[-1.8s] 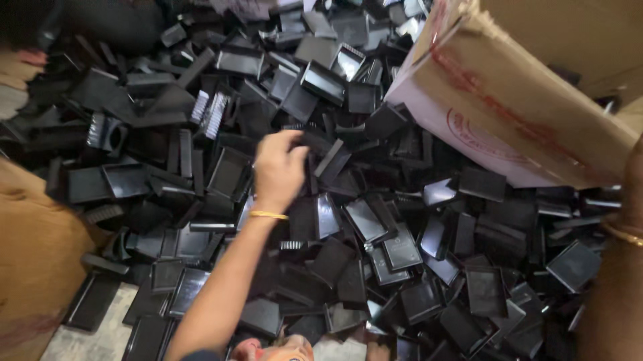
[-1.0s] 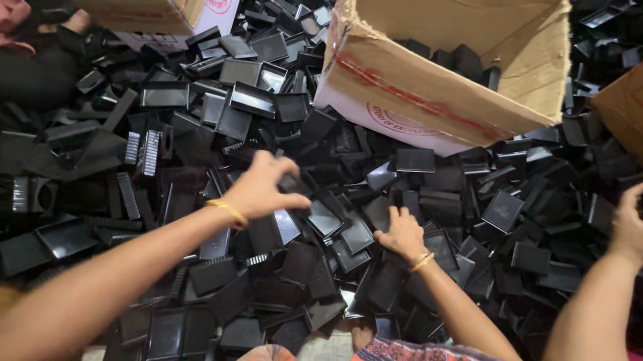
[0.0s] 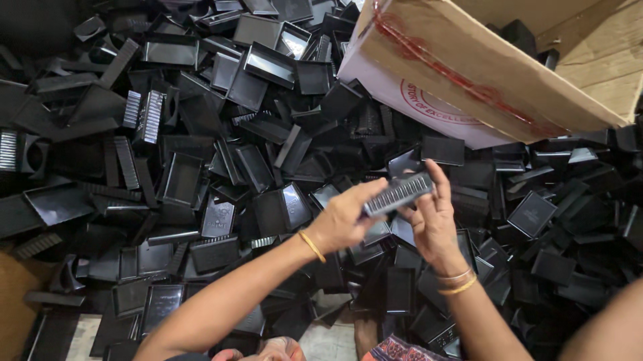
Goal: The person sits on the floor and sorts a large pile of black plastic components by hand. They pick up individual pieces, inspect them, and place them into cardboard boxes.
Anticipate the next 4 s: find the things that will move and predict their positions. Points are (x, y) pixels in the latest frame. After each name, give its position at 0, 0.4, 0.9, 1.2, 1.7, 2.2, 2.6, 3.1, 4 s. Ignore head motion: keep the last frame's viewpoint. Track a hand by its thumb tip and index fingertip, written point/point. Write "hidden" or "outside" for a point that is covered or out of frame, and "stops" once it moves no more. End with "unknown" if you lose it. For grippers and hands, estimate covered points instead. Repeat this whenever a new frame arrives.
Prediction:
black ribbed plastic case half: (399, 195) (562, 59) hidden hidden hidden hidden hidden hidden hidden
black plastic tray: (402, 198) (561, 66) hidden hidden hidden hidden hidden hidden hidden
black plastic tray: hidden (336, 203) (339, 198) (348, 204) (380, 199) (402, 178) (400, 194) (392, 198) hidden
black ribbed plastic case half: hidden hidden hidden hidden (346, 165) (379, 198) (385, 179) (395, 196) hidden
left hand: (385, 221)/(387, 179) (314, 132)/(309, 119) (314, 160)/(317, 149) (372, 169)/(392, 151) (355, 178)/(352, 168) (374, 225)/(386, 184) (374, 216)/(381, 175) (380, 231)/(396, 194) (334, 256)/(340, 221)
right hand: (421, 197)/(427, 166) (534, 102)/(568, 82) (333, 228)/(348, 210) (351, 231)/(365, 221) (390, 215)/(398, 207) (396, 220)/(421, 162) (416, 211)/(421, 163) (401, 226)/(421, 165) (382, 212)/(379, 184)

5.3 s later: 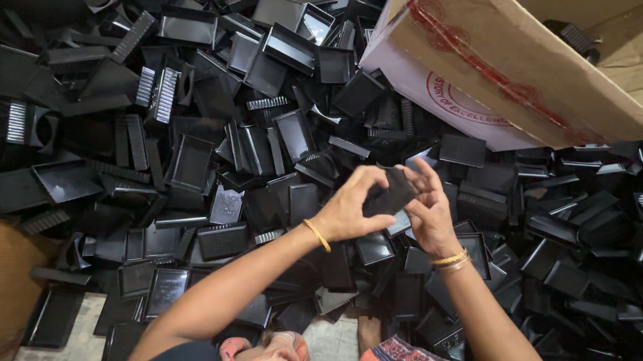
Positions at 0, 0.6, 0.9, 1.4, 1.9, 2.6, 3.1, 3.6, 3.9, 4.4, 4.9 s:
black ribbed plastic case: (390, 193) (397, 192) (398, 186) (624, 31) hidden hidden hidden hidden hidden hidden hidden
black ribbed plastic case: hidden hidden hidden hidden hidden (446, 197) (425, 183) (426, 182) (446, 165) (606, 64) (606, 64)
black plastic tray: hidden hidden hidden hidden hidden hidden hidden hidden (392, 214) (388, 216) (421, 175)
left hand: (388, 218)/(382, 181) (390, 230)/(397, 185) (385, 204)/(385, 169) (354, 147)/(358, 130) (388, 151)/(392, 143) (423, 185)/(417, 171) (414, 211)/(424, 178) (413, 207)/(418, 169) (404, 179)/(410, 149) (389, 137)/(402, 125) (389, 163)/(386, 119)
right hand: (407, 201)/(419, 159) (411, 214)/(433, 158) (417, 200)/(415, 168) (596, 90)/(624, 95) (418, 224)/(434, 206) (456, 191)/(460, 182) (434, 205)/(450, 161) (440, 193)/(457, 154) (478, 178)/(483, 168) (370, 237)/(395, 211) (438, 180)/(436, 168)

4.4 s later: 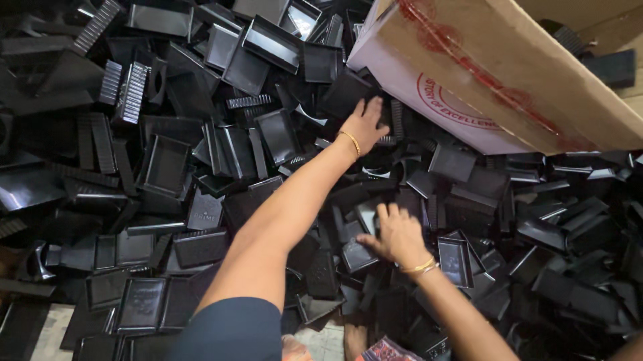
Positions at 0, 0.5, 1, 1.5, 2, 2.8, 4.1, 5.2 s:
black ribbed plastic case half: (376, 120) (384, 126) (406, 185) (407, 174) hidden hidden hidden hidden
black plastic tray: (376, 218) (410, 177) (409, 184) (408, 178) hidden hidden hidden hidden
black ribbed plastic case: hidden hidden hidden hidden hidden (394, 212) (421, 184) hidden
left hand: (379, 135)/(392, 123) (377, 164)/(375, 118) (387, 224)/(401, 165) (385, 195)/(387, 163) (377, 136)/(391, 106) (371, 151)/(373, 134) (392, 221)/(397, 175) (300, 161)/(306, 143)
right hand: (358, 238)/(384, 212) (427, 182)/(426, 169) (401, 214)/(426, 152) (416, 190)/(431, 155) (603, 102)/(593, 100) (392, 234)/(399, 207) (445, 182)/(441, 158) (363, 201)/(355, 184)

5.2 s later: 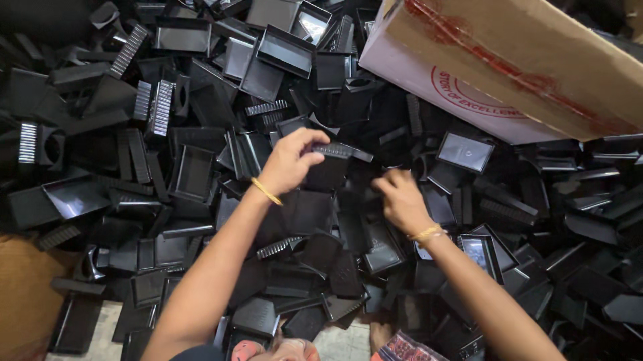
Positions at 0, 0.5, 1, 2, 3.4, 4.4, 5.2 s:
black ribbed plastic case half: (327, 166) (359, 182) (385, 209) (401, 201) hidden hidden hidden
black plastic tray: (387, 180) (398, 177) (395, 206) (406, 201) hidden hidden hidden
black ribbed plastic case half: (266, 109) (266, 109) (266, 109) (266, 109) (270, 106) (305, 120) (325, 124)
left hand: (319, 162)/(324, 144) (354, 164)/(348, 150) (373, 190)/(373, 183) (396, 238)/(404, 199) (279, 100)/(280, 94) (305, 129)/(290, 117) (324, 146)/(315, 127)
right hand: (384, 199)/(376, 181) (407, 183)/(406, 165) (411, 186)/(381, 179) (417, 234)/(446, 154) (609, 64)/(605, 56) (387, 305)/(369, 258) (408, 278)/(386, 234)

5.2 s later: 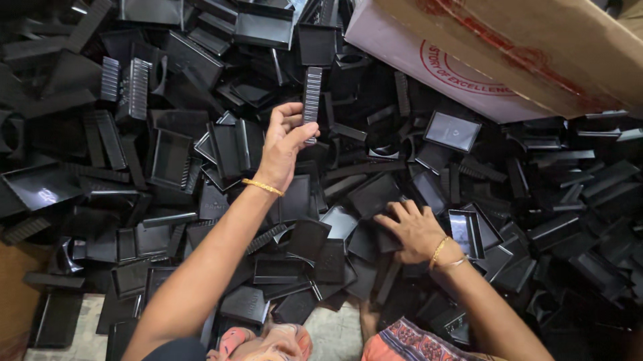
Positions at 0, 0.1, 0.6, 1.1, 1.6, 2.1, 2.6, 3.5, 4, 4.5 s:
black ribbed plastic case half: (312, 104) (318, 105) (393, 190) (403, 190) (406, 189) (466, 123) hidden hidden hidden hidden
black plastic tray: (376, 196) (376, 194) (401, 195) (407, 193) (407, 191) (460, 123) hidden hidden hidden hidden
black ribbed plastic case: hidden hidden hidden hidden hidden hidden (328, 203) (350, 209) (364, 194) outside
left hand: (312, 127)/(302, 107) (318, 132)/(306, 110) (387, 213)/(383, 168) (389, 231)/(393, 178) (395, 241)/(406, 188) (355, 189)/(349, 145) (320, 244)/(314, 202) (343, 244)/(348, 199) (338, 221)/(334, 194) (257, 260)/(244, 244)
right hand: (398, 259)/(376, 217) (399, 263)/(373, 218) (375, 233)/(416, 160) (410, 209)/(427, 158) (411, 207)/(430, 156) (500, 148)/(510, 128) (346, 225)/(337, 203) (366, 238)/(377, 169) (388, 209)/(388, 169) outside

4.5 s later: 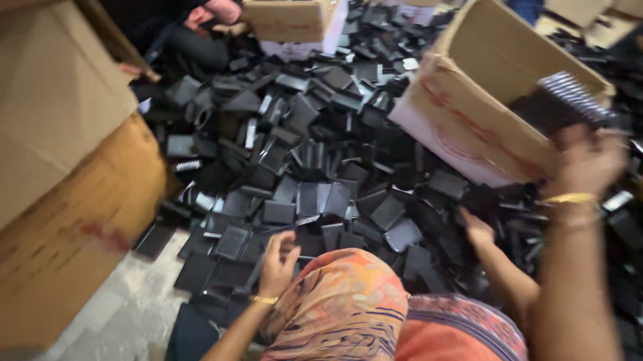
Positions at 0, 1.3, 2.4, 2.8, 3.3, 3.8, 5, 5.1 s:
black plastic case half: hidden hidden hidden hidden hidden (350, 211) (413, 218) (410, 216)
black plastic tray: hidden hidden hidden hidden hidden (395, 249) (418, 223) (414, 221)
left hand: (296, 250)/(291, 236) (291, 233)/(260, 231) (268, 318)/(237, 300) (268, 268)/(257, 284) (275, 278)/(261, 284) (343, 198)/(337, 197) (396, 226)/(409, 212) (394, 223)/(408, 210)
right hand: (562, 140)/(574, 138) (351, 274)/(341, 249) (424, 243)/(436, 218) (415, 243)/(425, 218) (399, 250)/(407, 226) (398, 267)/(400, 248) (408, 239)/(430, 207) (408, 240)/(431, 206)

